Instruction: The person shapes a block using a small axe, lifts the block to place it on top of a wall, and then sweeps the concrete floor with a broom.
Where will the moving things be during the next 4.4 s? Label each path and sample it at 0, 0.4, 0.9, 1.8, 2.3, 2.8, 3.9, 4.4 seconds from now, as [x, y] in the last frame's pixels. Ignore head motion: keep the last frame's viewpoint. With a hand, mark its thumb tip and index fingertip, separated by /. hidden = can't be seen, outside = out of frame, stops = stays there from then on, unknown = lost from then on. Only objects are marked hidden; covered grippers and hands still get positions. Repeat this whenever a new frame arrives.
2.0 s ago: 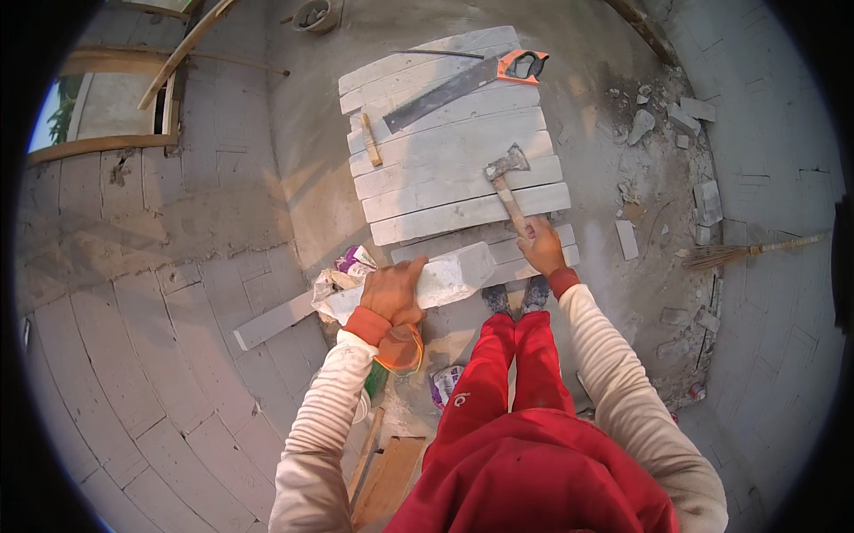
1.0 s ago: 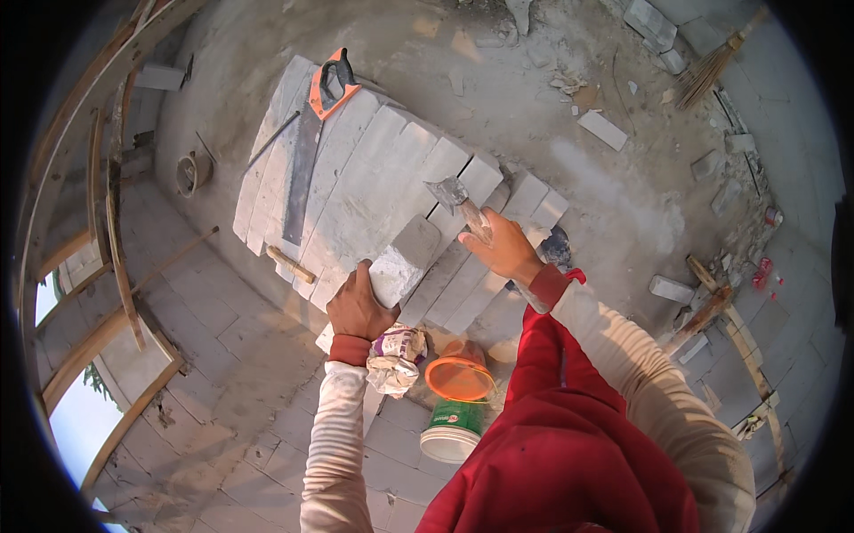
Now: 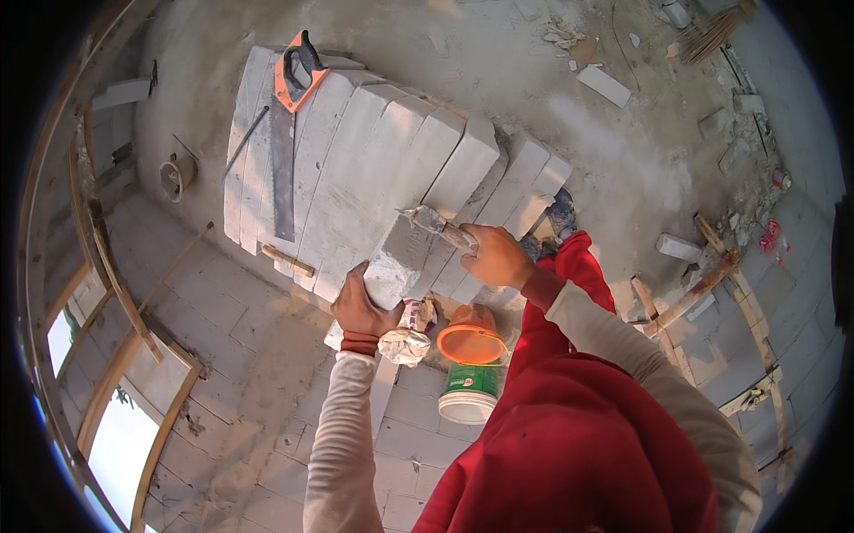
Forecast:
white concrete block: [395, 264] [398, 263] [396, 263] [396, 273] [395, 265] [400, 388] hidden hidden
small axe with wooden handle: [447, 231] [445, 247] [453, 260] [430, 221] [403, 174] [422, 185] stops
left hand: [402, 292]/[368, 261] [400, 293]/[370, 265] [396, 296]/[367, 263] [397, 294]/[370, 264] [403, 288]/[367, 258] [357, 426]/[350, 388] unknown
right hand: [468, 259]/[461, 231] [465, 275]/[463, 254] [477, 286]/[474, 268] [453, 243]/[451, 222] [449, 201]/[419, 173] [582, 369]/[581, 308] unknown

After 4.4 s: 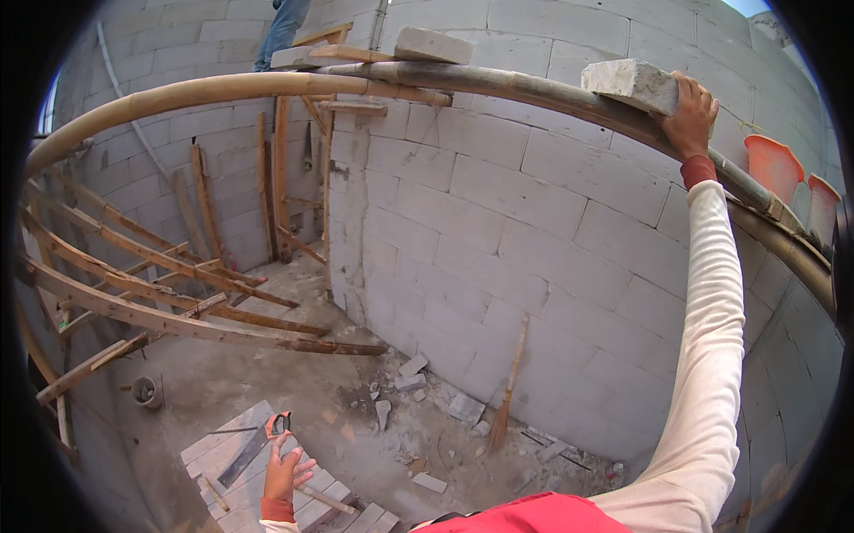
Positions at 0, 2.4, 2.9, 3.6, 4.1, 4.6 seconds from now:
right hand: [660, 106]/[672, 70] outside [418, 524]/[412, 520] outside outside outside

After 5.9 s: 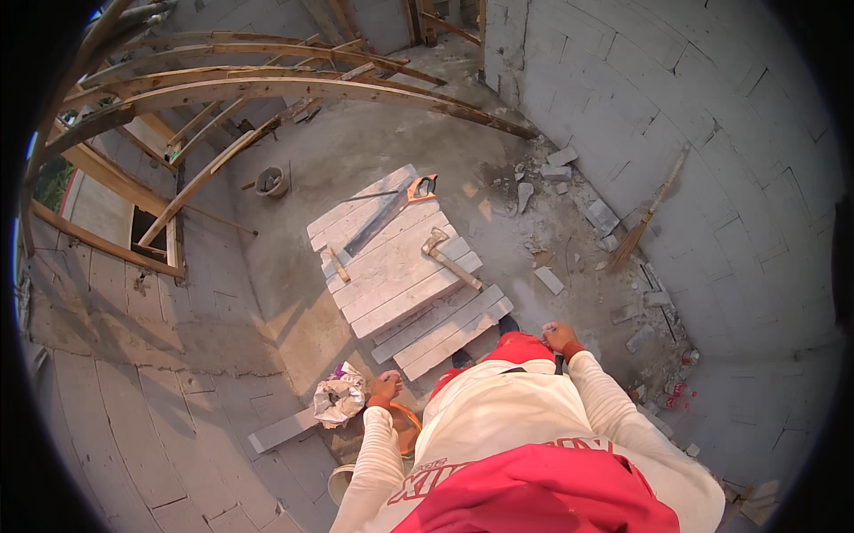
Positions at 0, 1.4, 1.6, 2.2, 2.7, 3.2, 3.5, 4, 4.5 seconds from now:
orange bucket with yellow handle: [402, 429] [402, 429] [402, 429] [402, 429] [402, 429] [386, 426] [379, 430] [420, 321] [436, 184]
left hand: [395, 373]/[396, 372] [400, 385]/[404, 383] [428, 408]/[431, 407] [476, 453]/[476, 452] [446, 457]/[444, 462] [420, 436]/[424, 436] [419, 445]/[422, 447] [431, 376]/[422, 370] [451, 229]/[443, 230]
right hand: [541, 334]/[539, 333] [553, 343]/[552, 348] [552, 327]/[548, 328] [548, 317]/[545, 317] [524, 364]/[524, 363] [484, 393]/[486, 391] [472, 388]/[474, 387] [490, 298]/[478, 304] [494, 188]/[483, 183]

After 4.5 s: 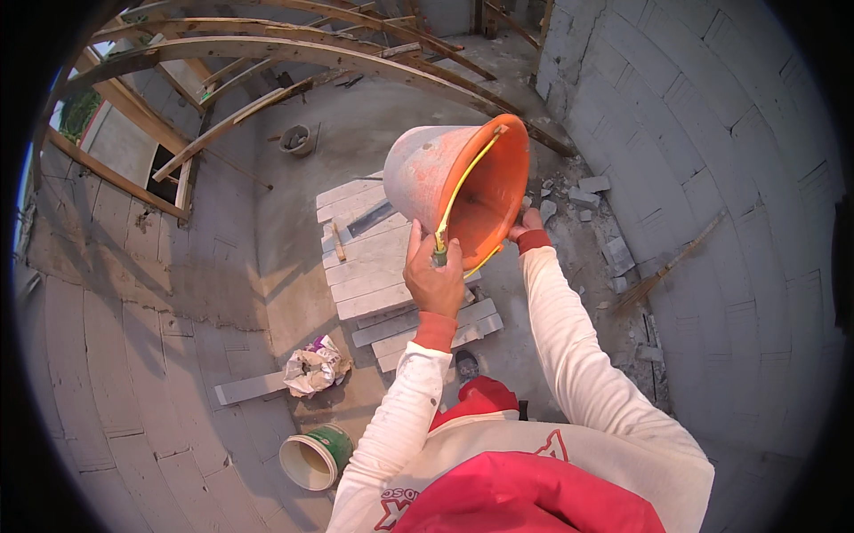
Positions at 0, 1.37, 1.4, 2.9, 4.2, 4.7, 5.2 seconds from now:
orange bucket with yellow handle: [458, 187] [567, 194] [560, 193] [416, 362] [413, 411] [404, 414] [404, 414]
left hand: [455, 244]/[445, 243] [537, 263]/[532, 261] [534, 258]/[530, 255] [394, 328]/[382, 336] [389, 435]/[390, 437] [365, 428]/[360, 425] [446, 444]/[444, 445]
right hand: [525, 202]/[515, 193] [590, 218]/[583, 206] [593, 221]/[588, 211] [535, 369]/[534, 364] [572, 426]/[573, 426] [593, 425]/[594, 421] [686, 292]/[684, 281]

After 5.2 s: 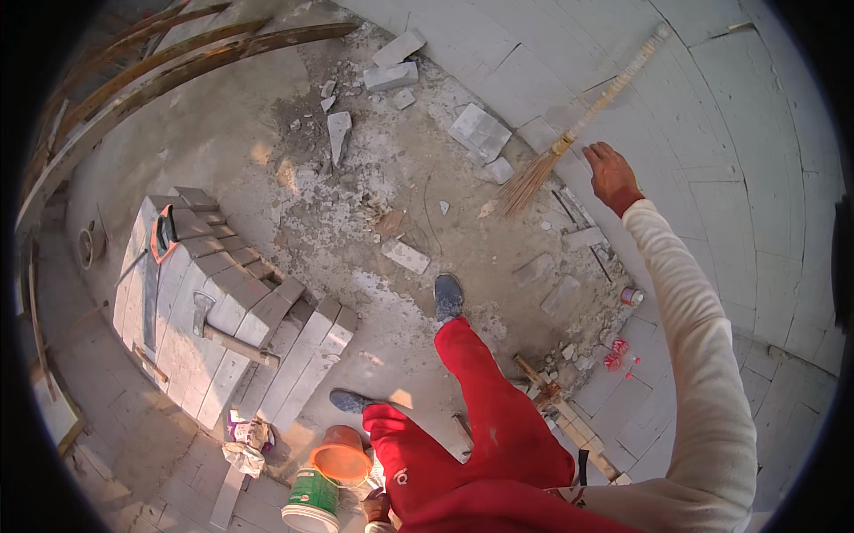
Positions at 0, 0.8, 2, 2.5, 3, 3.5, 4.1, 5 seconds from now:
stick broom: [564, 143] [495, 297] [343, 313] [411, 297] [346, 298] [347, 312] [391, 278] [406, 344]
left hand: [380, 488]/[381, 485] [474, 362]/[461, 348] [388, 362]/[363, 351] [437, 354]/[417, 337] [374, 344]/[361, 337] [387, 344]/[372, 344] [416, 323]/[401, 315] [442, 393]/[423, 378]
right hand: [599, 172]/[588, 153] [573, 368]/[567, 350] [419, 446]/[415, 413] [434, 431]/[439, 400] [381, 412]/[383, 386] [410, 411]/[408, 387] [417, 396]/[423, 372] [463, 471]/[466, 443]

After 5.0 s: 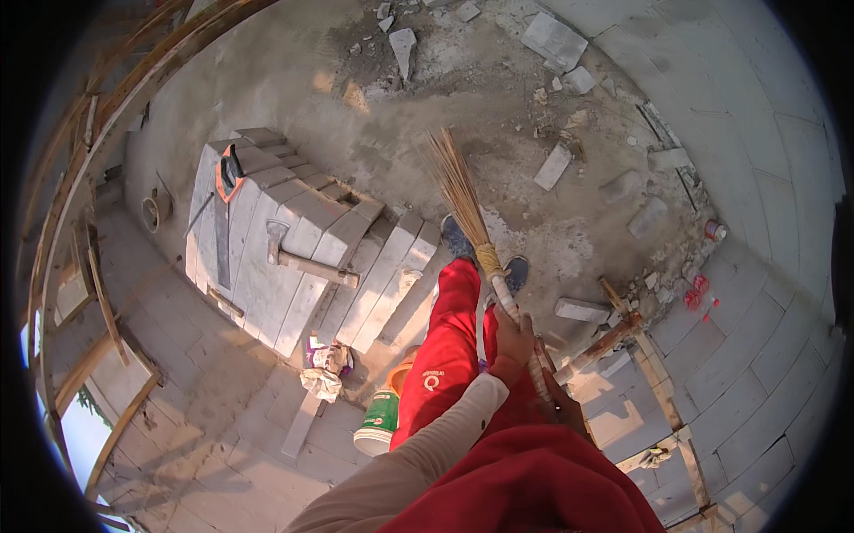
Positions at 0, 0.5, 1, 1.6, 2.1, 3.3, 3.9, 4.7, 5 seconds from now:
stick broom: [488, 259] [537, 276] [562, 310] [540, 304] [561, 320] [583, 326] [570, 313] [502, 268] [467, 211]
left hand: [524, 311]/[505, 296] [563, 326]/[545, 314] [577, 359]/[563, 348] [560, 354]/[543, 340] [577, 373]/[557, 359] [588, 372]/[572, 355] [580, 360]/[563, 341] [544, 354]/[524, 340] [505, 283]/[486, 272]
right hand: [539, 399]/[545, 368] [571, 401]/[576, 371] [574, 423]/[582, 398] [560, 424]/[567, 400] [573, 440]/[581, 417] [585, 433]/[594, 412] [580, 428]/[587, 403] [541, 419]/[549, 386] [507, 351]/[515, 324]

